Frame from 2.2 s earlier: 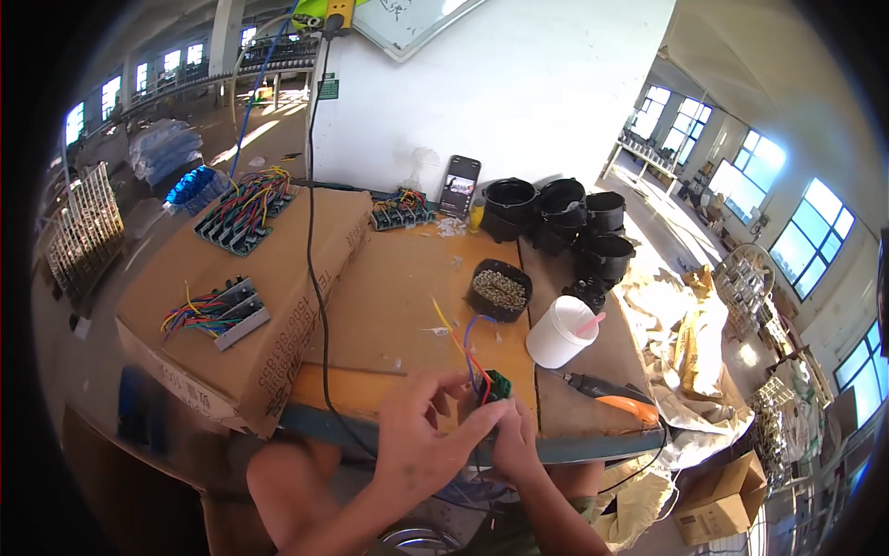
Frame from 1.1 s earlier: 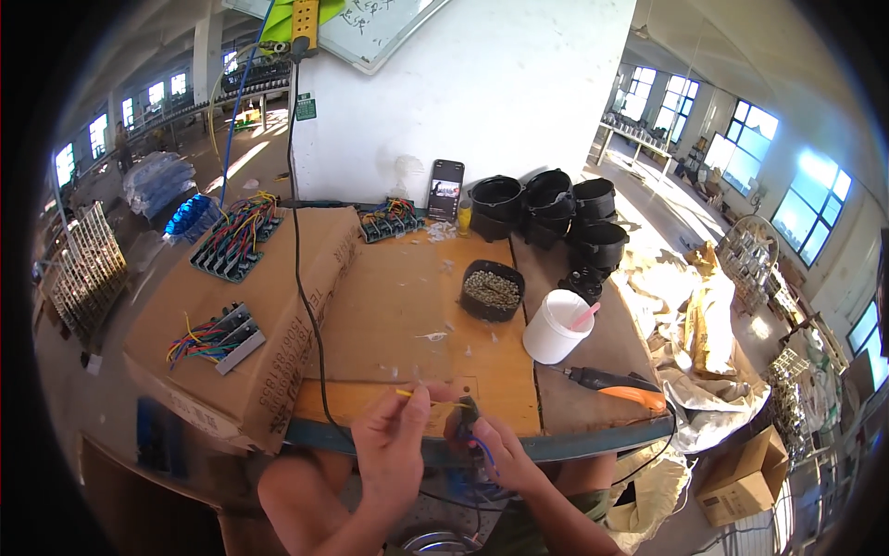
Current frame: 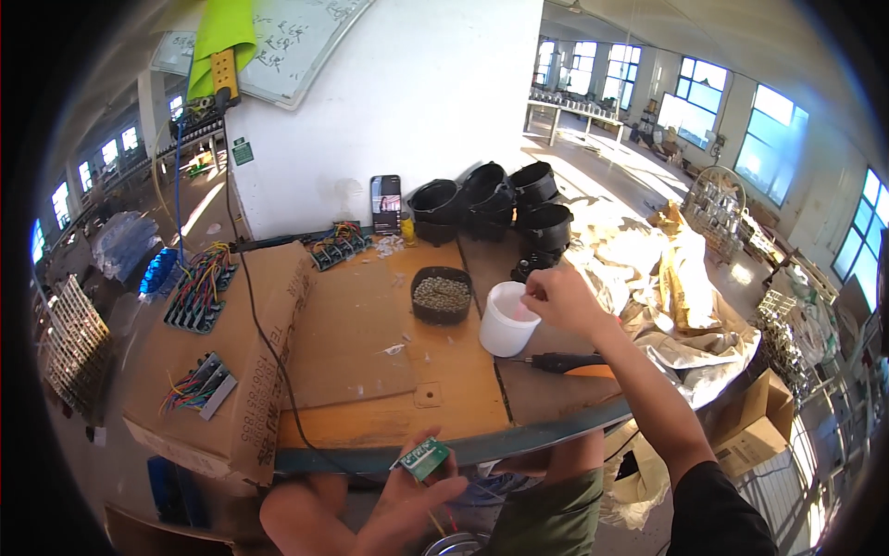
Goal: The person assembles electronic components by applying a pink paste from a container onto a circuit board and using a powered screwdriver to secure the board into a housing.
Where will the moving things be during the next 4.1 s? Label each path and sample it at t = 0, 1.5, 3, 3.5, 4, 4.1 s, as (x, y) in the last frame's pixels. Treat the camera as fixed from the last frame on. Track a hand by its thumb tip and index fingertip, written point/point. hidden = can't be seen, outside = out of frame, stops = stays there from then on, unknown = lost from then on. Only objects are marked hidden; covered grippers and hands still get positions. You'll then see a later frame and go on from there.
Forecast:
green circuit board with metal heat sink and colored wires: (424, 459) (432, 419) (455, 401) (457, 394) (453, 401) (453, 408)
pink plastic spoon: (524, 306) (546, 291) (533, 311) (545, 287) (504, 359) (486, 379)
left hand: (452, 473)/(441, 433) (467, 450)/(443, 393) (484, 422)/(467, 387) (488, 416)/(471, 381) (493, 424)/(465, 390) (489, 432)/(461, 388)
right hand: (532, 298)/(536, 295) (586, 286)/(581, 290) (541, 300)/(538, 301) (580, 280)/(574, 287) (544, 355)/(532, 352) (527, 373)/(516, 367)

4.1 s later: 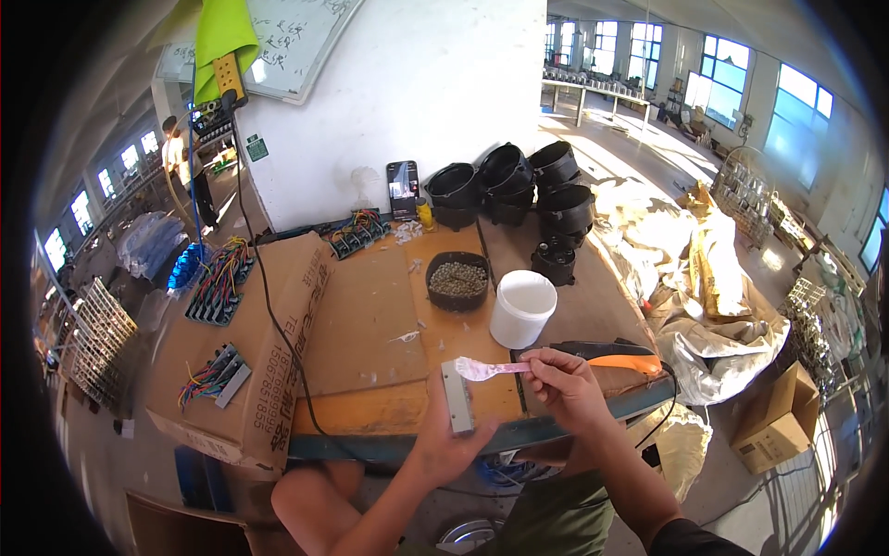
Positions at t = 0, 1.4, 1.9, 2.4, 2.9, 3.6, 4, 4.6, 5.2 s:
green circuit board with metal heat sink and colored wires: (458, 398) (450, 408) (447, 407) (439, 406) (441, 394) (471, 387) (471, 392) (468, 397) (467, 400)
pink plastic spoon: (493, 368) (528, 341) (537, 304) (543, 272) (555, 267) (520, 356) (513, 362) (509, 361) (507, 385)
left hand: (494, 423)/(467, 377) (479, 435)/(451, 381) (486, 436)/(460, 389) (479, 435)/(452, 388) (483, 420)/(454, 376) (505, 414)/(477, 370) (507, 418)/(479, 374) (501, 422)/(473, 376) (494, 426)/(462, 372)
right hand: (537, 362)/(525, 355) (577, 328)/(568, 326) (551, 287)/(547, 281) (570, 251)/(568, 255) (594, 263)/(587, 266) (559, 336)/(553, 340) (555, 341)/(548, 342) (557, 349)/(550, 342) (548, 372)/(540, 364)

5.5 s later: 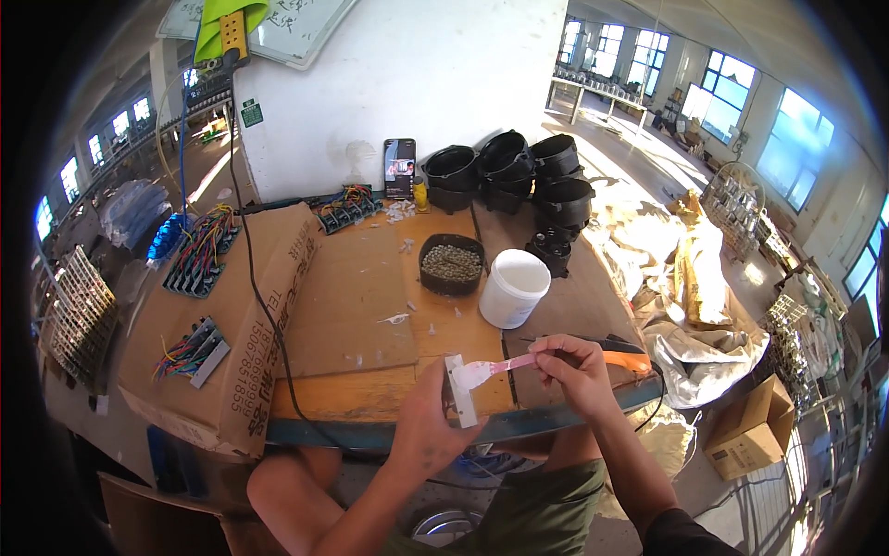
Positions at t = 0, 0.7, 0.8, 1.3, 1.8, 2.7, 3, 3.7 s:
pink plastic spoon: (499, 366) (504, 350) (506, 347) (501, 394) (498, 409) (506, 355) (506, 363) (500, 365)
left hand: (486, 416)/(457, 359) (484, 421)/(463, 363) (483, 423)/(463, 360) (480, 421)/(455, 361) (484, 422)/(455, 367) (499, 443)/(484, 380) (476, 437)/(493, 385) (483, 428)/(485, 380)
right hand: (541, 358)/(534, 350) (548, 346)/(542, 342) (549, 345)/(542, 339) (536, 388)/(524, 384) (543, 397)/(533, 393) (553, 357)/(544, 349) (551, 368)/(544, 358) (545, 377)/(541, 372)

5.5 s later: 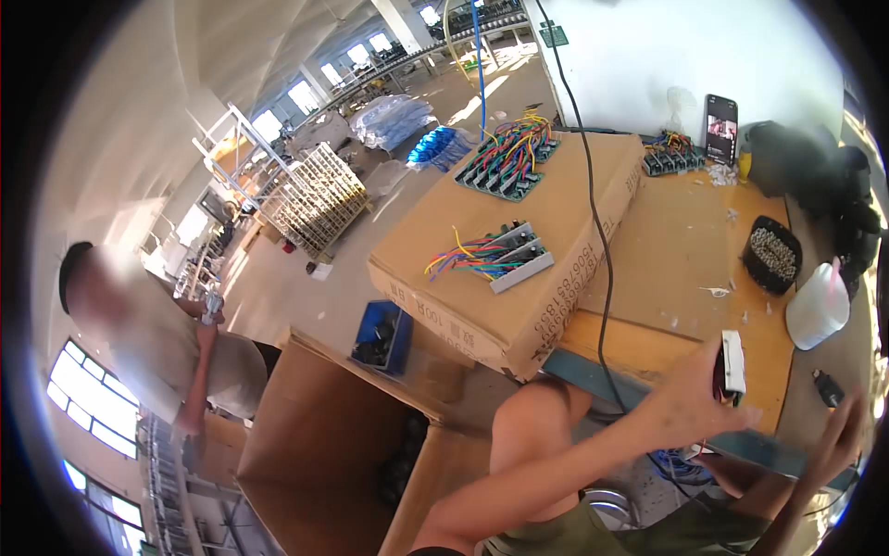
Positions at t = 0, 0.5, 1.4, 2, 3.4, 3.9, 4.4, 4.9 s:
green circuit board with metal heat sink and colored wires: (731, 367) (711, 338) (700, 350) (690, 342) (706, 330) (712, 337) (712, 341) (701, 343)
left hand: (754, 414)/(743, 356) (739, 364)/(715, 318) (724, 382)/(699, 339) (716, 376)/(690, 331) (718, 356)/(692, 328) (728, 364)/(702, 334) (725, 369)/(701, 336) (719, 379)/(698, 327)
right hand: (844, 410)/(854, 391) (617, 480)/(616, 465) (612, 480)/(626, 476) (613, 484)/(628, 482) (672, 310)/(689, 320) (690, 318)/(708, 326) (697, 329)/(715, 336) (677, 329)/(695, 330)

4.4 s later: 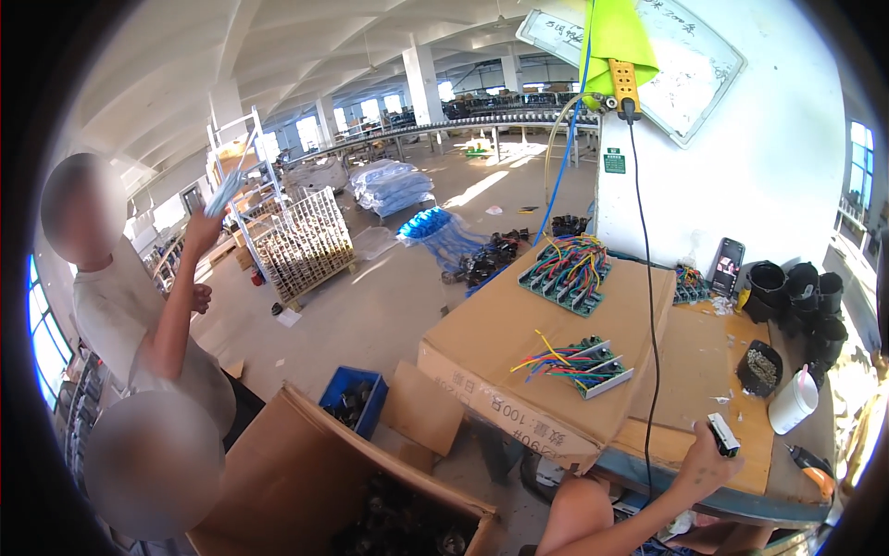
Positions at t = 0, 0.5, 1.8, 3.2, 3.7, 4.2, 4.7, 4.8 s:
green circuit board with metal heat sink and colored wires: (722, 435) (716, 437) (714, 442) (698, 438) (691, 437) (683, 436) (687, 447) (686, 449)
left hand: (733, 453)/(712, 433) (731, 460)/(711, 427) (729, 468)/(725, 432) (712, 463)/(705, 431) (706, 461)/(709, 442) (688, 462)/(693, 418) (689, 469)/(698, 426) (688, 472)/(695, 427)
right hand: (710, 428)/(720, 433) (694, 429)/(705, 430) (677, 424)/(683, 420) (646, 489)/(647, 486) outside outside outside outside

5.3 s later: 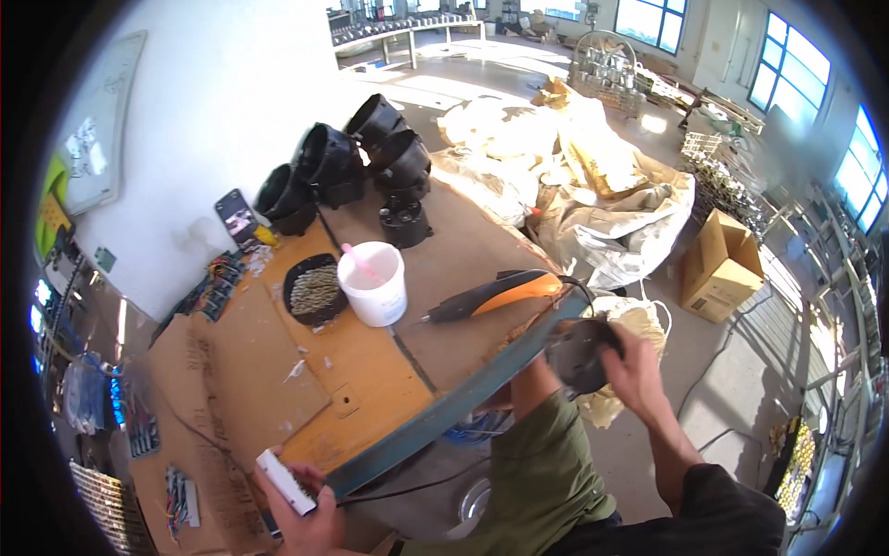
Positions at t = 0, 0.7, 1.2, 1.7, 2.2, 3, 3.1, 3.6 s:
green circuit board with metal heat sink and colored wires: (288, 482) (272, 500) (332, 479) (453, 358) (487, 361) (524, 345) (528, 346) (509, 354)
round black housing: (583, 356) (335, 425) (335, 425) (340, 425) (262, 401) (397, 380) (384, 378) (355, 401)
left hand: (325, 490)/(277, 447) (320, 500)/(265, 463) (347, 463)/(309, 424) (319, 435)/(309, 435) (281, 407)/(255, 409) (425, 390)/(398, 356) (414, 379)/(378, 349) (311, 378)/(314, 377)
right hand: (606, 347)/(603, 326) (374, 511)/(362, 463) (354, 519)/(337, 483) (447, 401)/(443, 405) (486, 401)/(481, 408) (524, 383)/(513, 395) (530, 382)/(518, 395) (531, 387)/(517, 393)

